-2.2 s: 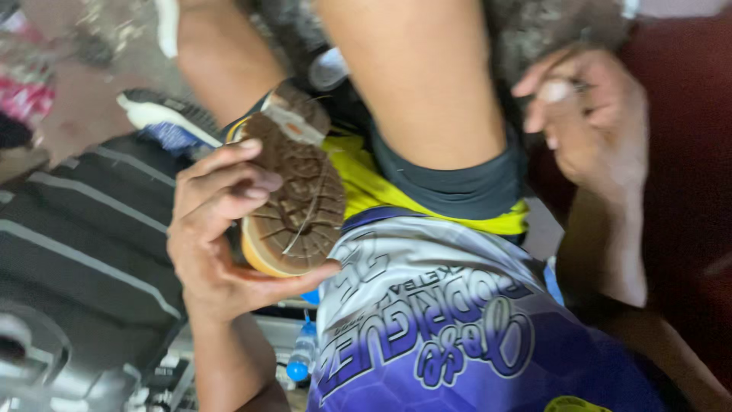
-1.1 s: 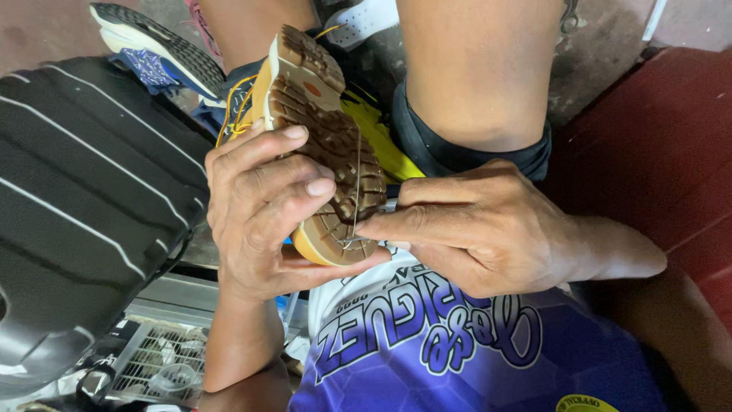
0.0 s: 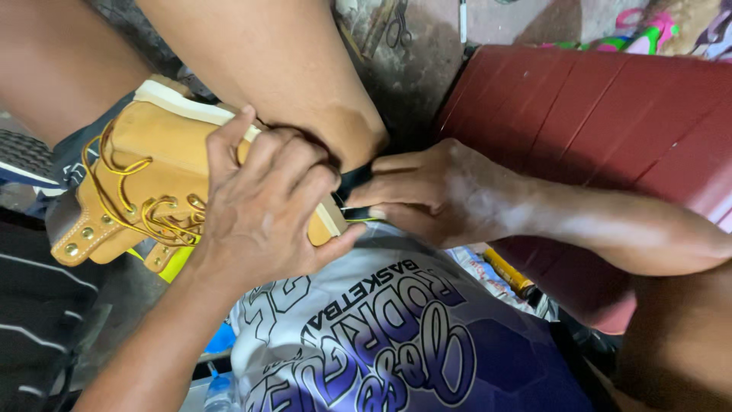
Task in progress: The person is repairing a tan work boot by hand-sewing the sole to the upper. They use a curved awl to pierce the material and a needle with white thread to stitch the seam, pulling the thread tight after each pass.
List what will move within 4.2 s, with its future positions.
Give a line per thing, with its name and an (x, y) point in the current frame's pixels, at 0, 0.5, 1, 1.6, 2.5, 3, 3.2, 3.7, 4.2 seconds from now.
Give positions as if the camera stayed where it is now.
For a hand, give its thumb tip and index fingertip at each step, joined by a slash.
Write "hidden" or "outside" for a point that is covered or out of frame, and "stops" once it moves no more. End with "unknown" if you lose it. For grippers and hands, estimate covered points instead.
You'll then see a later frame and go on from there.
tan work boot: (183, 166) (167, 173) (163, 172) (167, 179) (164, 172) (183, 182) (197, 173) (176, 180) (166, 179)
wooden-handled awl: (364, 217) (361, 207) (368, 208) (377, 209) (395, 197) (407, 190) (430, 150) stops
left hand: (363, 228)/(330, 176) (357, 240)/(327, 176) (345, 232)/(326, 177) (370, 256)/(332, 181) (359, 237)/(329, 168) (48, 289)/(70, 264) (130, 272)/(112, 274) (244, 275)/(219, 265) (157, 252)/(140, 236)
right hand: (378, 211)/(349, 199) (379, 217)/(356, 199) (355, 212)/(347, 207) (370, 224)/(395, 209) (344, 219)/(373, 211) (363, 225)/(364, 194) (338, 267)/(317, 176) (201, 280)/(185, 218) (219, 246)/(199, 219)

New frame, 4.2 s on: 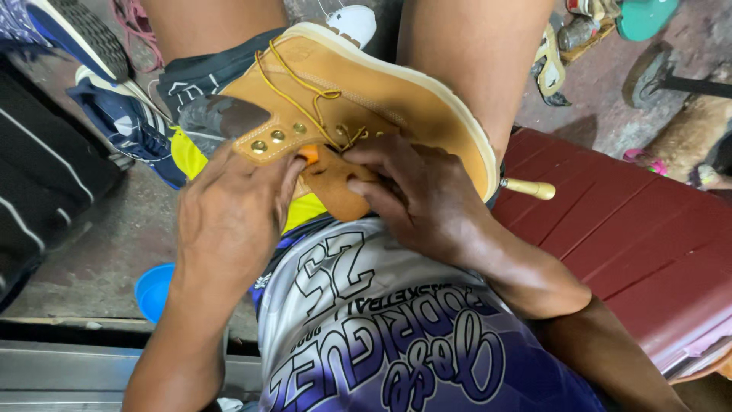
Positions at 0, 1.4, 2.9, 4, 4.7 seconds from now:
tan work boot: (349, 109) (362, 130) (349, 146) (335, 131) (333, 134)
left hand: (293, 168)/(290, 147) (272, 201)/(257, 194) (305, 146)/(295, 142) (319, 123)/(309, 116) (321, 117)/(313, 110)
right hand: (357, 187)/(358, 155) (426, 208)/(422, 185) (368, 244)/(364, 220) (449, 190)/(465, 79) (438, 184)/(465, 80)

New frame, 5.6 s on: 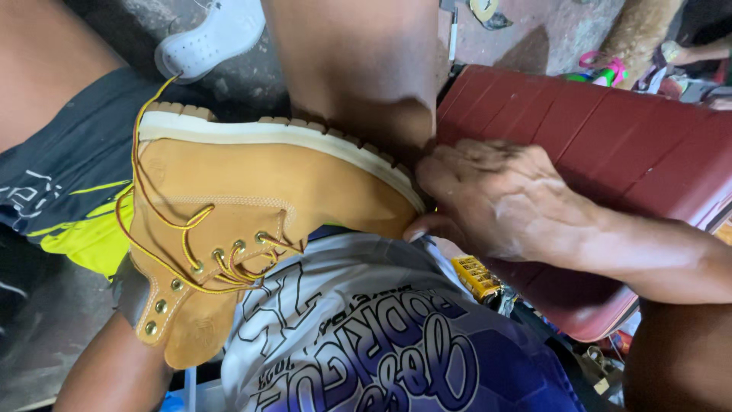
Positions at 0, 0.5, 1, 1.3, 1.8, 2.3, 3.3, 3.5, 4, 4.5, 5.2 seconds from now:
tan work boot: (252, 192) (259, 194) (256, 198) (259, 194) (252, 193) (251, 195) (250, 191) (249, 186) (251, 179) (265, 157) (271, 143)
left hand: (226, 159)/(216, 151) (222, 160)/(212, 152) (221, 162)/(213, 153) (221, 162)/(212, 152) (220, 161)/(213, 150) (218, 160)/(210, 148) (230, 126)/(225, 111) (224, 107)/(218, 92) (219, 99)/(215, 82) (236, 141)/(236, 123) (241, 181)/(245, 159)
right hand: (416, 237)/(438, 179) (412, 231)/(441, 183) (447, 215)/(431, 196) (442, 199)/(432, 185) (437, 193)/(429, 180) (434, 198)/(428, 187) (450, 204)/(437, 186) (445, 194)/(435, 183) (459, 192)/(431, 170) (355, 341)/(342, 276) (211, 310)/(214, 258)

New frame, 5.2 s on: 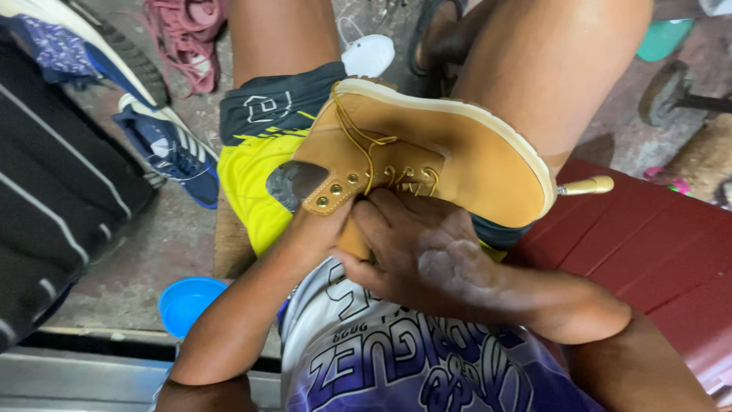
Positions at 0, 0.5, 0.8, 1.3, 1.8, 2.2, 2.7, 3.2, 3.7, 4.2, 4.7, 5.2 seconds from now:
tan work boot: (417, 154) (402, 158) (405, 164) (406, 170) (423, 176) (419, 174) (401, 180) (426, 198) (391, 181) (432, 184) (414, 164) (412, 166)
white thread: hidden (272, 222) (291, 225) hidden hidden hidden hidden hidden hidden hidden hidden hidden
left hand: (367, 180)/(374, 165) (200, 241)/(201, 236) (172, 228)/(169, 231) (340, 215)/(335, 208) (329, 242)/(335, 239) (362, 207)/(356, 206) (371, 153)/(365, 153) (402, 161)/(399, 166) (421, 159)/(435, 171) (422, 143)/(441, 160) (401, 135)/(423, 152) (394, 131)/(419, 149)
right hand: (341, 257)/(361, 217) (382, 229)/(403, 226) (379, 231)/(405, 229) (382, 238)/(398, 226) (392, 248)/(411, 236) (396, 271)/(403, 259) (386, 296)/(384, 278) (374, 289)/(381, 279) (470, 267)/(499, 182) (509, 236)/(502, 142) (498, 215)/(508, 123) (500, 222)/(511, 128)

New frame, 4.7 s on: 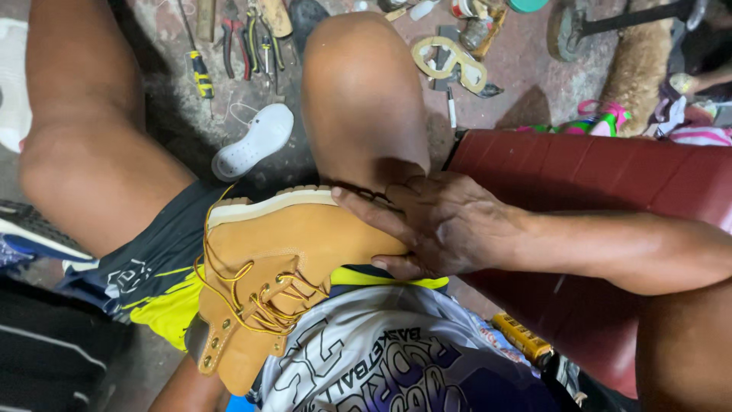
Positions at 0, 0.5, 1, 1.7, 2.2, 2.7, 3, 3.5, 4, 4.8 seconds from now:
tan work boot: (292, 252) (282, 251) (274, 253) (282, 255) (278, 268) (314, 240) (338, 238) (357, 234) (401, 237) (382, 229)
wooden-handled awl: hidden hidden hidden hidden hidden (411, 226) (410, 225) (407, 224) (408, 231) (410, 243)
left hand: (280, 220)/(310, 223) (271, 221)/(304, 222) (257, 217)/(295, 216) (253, 217)/(294, 215) (254, 216)/(297, 212) (255, 203)/(301, 201) (247, 201)/(295, 195) (236, 201)/(286, 194) (251, 220)/(278, 203) (272, 232)/(283, 214)
right hand: (382, 267)/(346, 191) (392, 268)/(354, 191) (390, 271)/(367, 187) (389, 266)/(367, 183) (389, 273)/(379, 194) (416, 271)/(407, 213) (417, 273)/(423, 224) (418, 268)/(435, 217) (435, 270)/(438, 231) (455, 229)/(482, 203)

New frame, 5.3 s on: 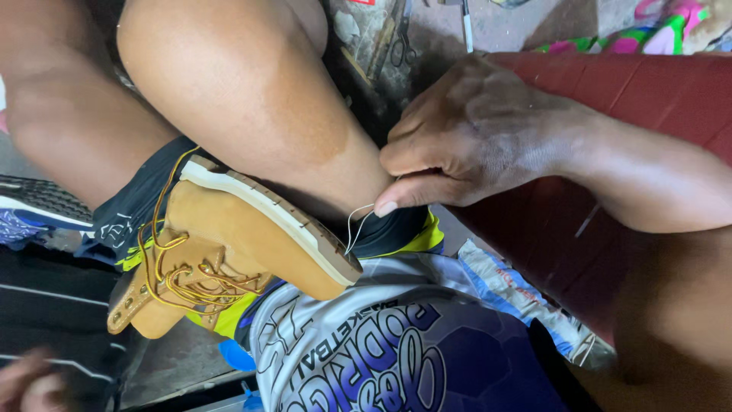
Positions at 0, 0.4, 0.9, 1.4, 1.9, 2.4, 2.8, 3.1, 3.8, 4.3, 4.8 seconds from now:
tan work boot: (229, 240) (229, 240) (229, 240) (229, 240) (229, 240) (229, 240) (209, 224) (207, 227) (200, 223) (192, 216) (245, 226)
wooden-handled awl: (400, 177) (400, 184) (401, 192) (401, 199) (346, 216) (464, 184) (422, 128) (403, 102) (393, 180) (386, 237) (375, 228)
white thread: (356, 223) (356, 231) (363, 238) (318, 246) (276, 227) (393, 231) (346, 247) (370, 190) (324, 215) (301, 132) (322, 155)
left hand: (212, 249)/(194, 224) (338, 262)/(328, 218) (350, 229)/(347, 213) (291, 246)/(280, 220) (216, 232)/(200, 204) (338, 244)/(352, 184) (370, 266)/(367, 158) (386, 264)/(358, 148) (377, 251)/(334, 149) (341, 266)/(322, 205) (158, 332)/(166, 324)
right hand: (391, 214)/(435, 166) (390, 247)/(425, 197) (392, 241)/(397, 222) (360, 221)/(338, 208) (334, 223)/(335, 218) (452, 221)/(440, 232) (353, 270)/(361, 249) (395, 127)/(412, 113) (408, 220)/(399, 182) (388, 266)/(351, 199) (342, 292)/(327, 202)

